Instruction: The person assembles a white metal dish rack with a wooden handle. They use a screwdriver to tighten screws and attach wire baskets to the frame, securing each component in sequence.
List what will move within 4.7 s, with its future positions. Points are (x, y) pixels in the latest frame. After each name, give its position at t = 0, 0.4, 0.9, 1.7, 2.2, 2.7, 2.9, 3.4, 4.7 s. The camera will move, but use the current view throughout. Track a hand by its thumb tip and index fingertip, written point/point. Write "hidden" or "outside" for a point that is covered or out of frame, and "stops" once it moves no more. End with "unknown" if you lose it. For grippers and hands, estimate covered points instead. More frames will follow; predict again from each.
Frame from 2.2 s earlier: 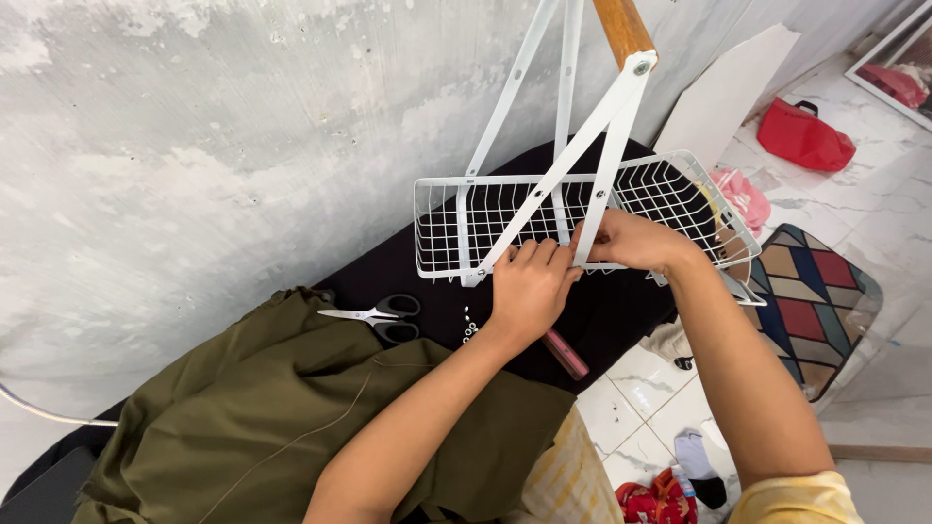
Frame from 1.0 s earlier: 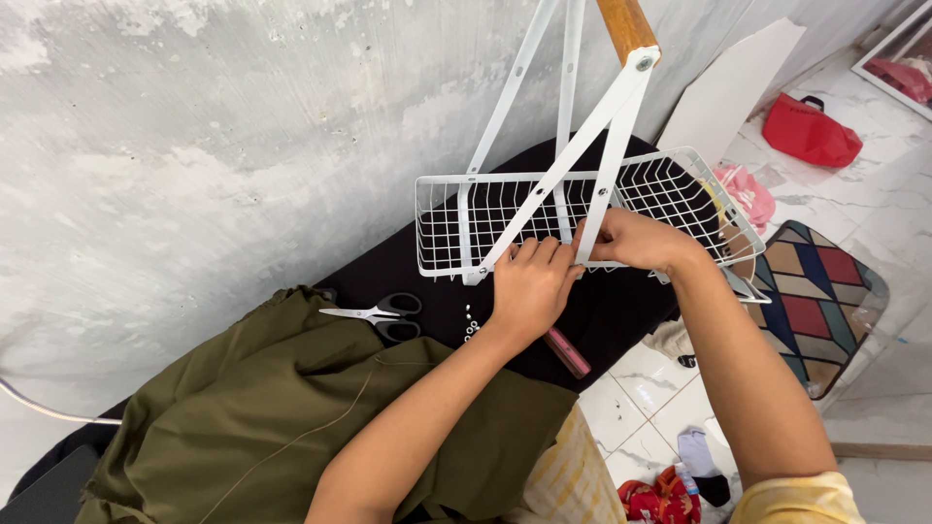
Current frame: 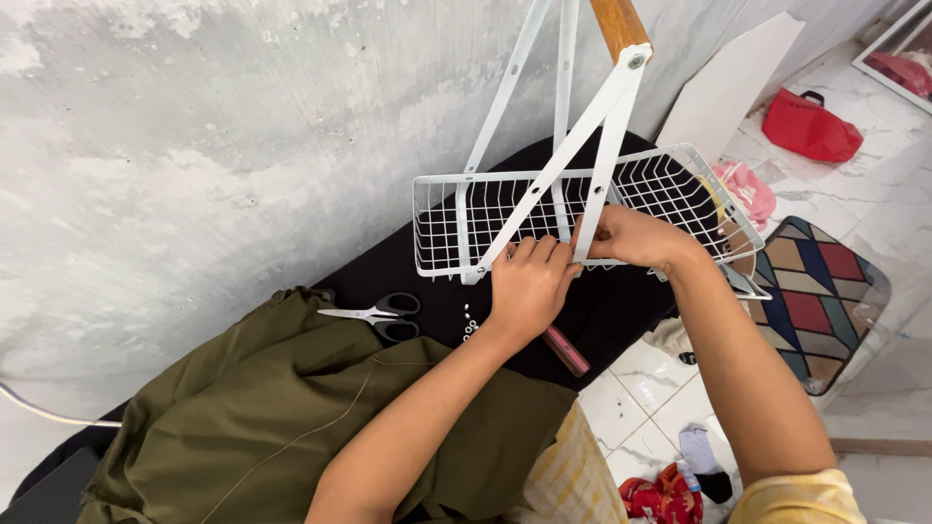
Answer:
right hand: (581, 253)/(572, 248) (582, 254)/(575, 248) (579, 254)/(571, 249) (581, 256)/(575, 251) (580, 258)/(571, 253) (580, 257)/(572, 252) (576, 257)/(572, 252) (576, 253)/(571, 249) (665, 359)/(662, 362)

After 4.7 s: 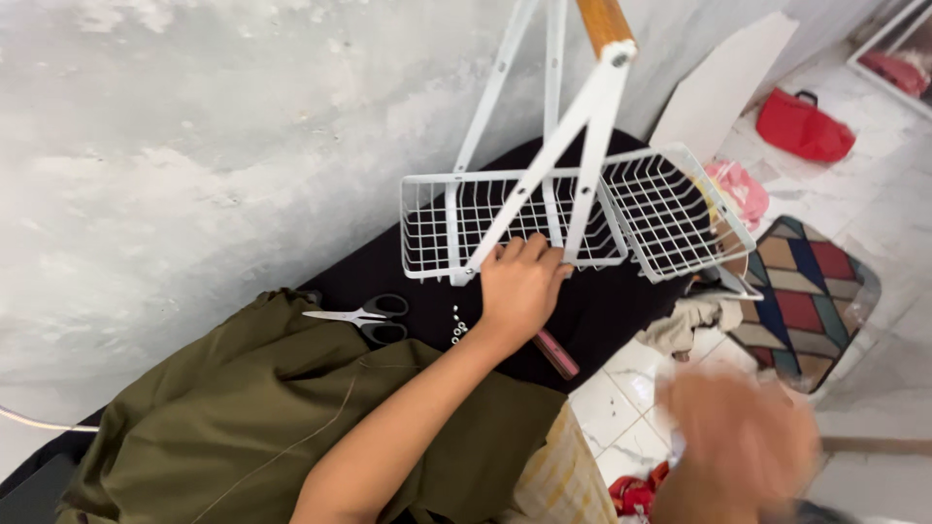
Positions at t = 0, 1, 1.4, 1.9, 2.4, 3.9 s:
red-handled screwdriver: (548, 345) (548, 345) (556, 343) (613, 331) (617, 333) (600, 337)
right hand: (655, 364)/(653, 367) (598, 426)/(601, 404) (567, 361)/(575, 342) (635, 368)/(648, 354) (635, 372)/(647, 357) (608, 377)/(616, 360)

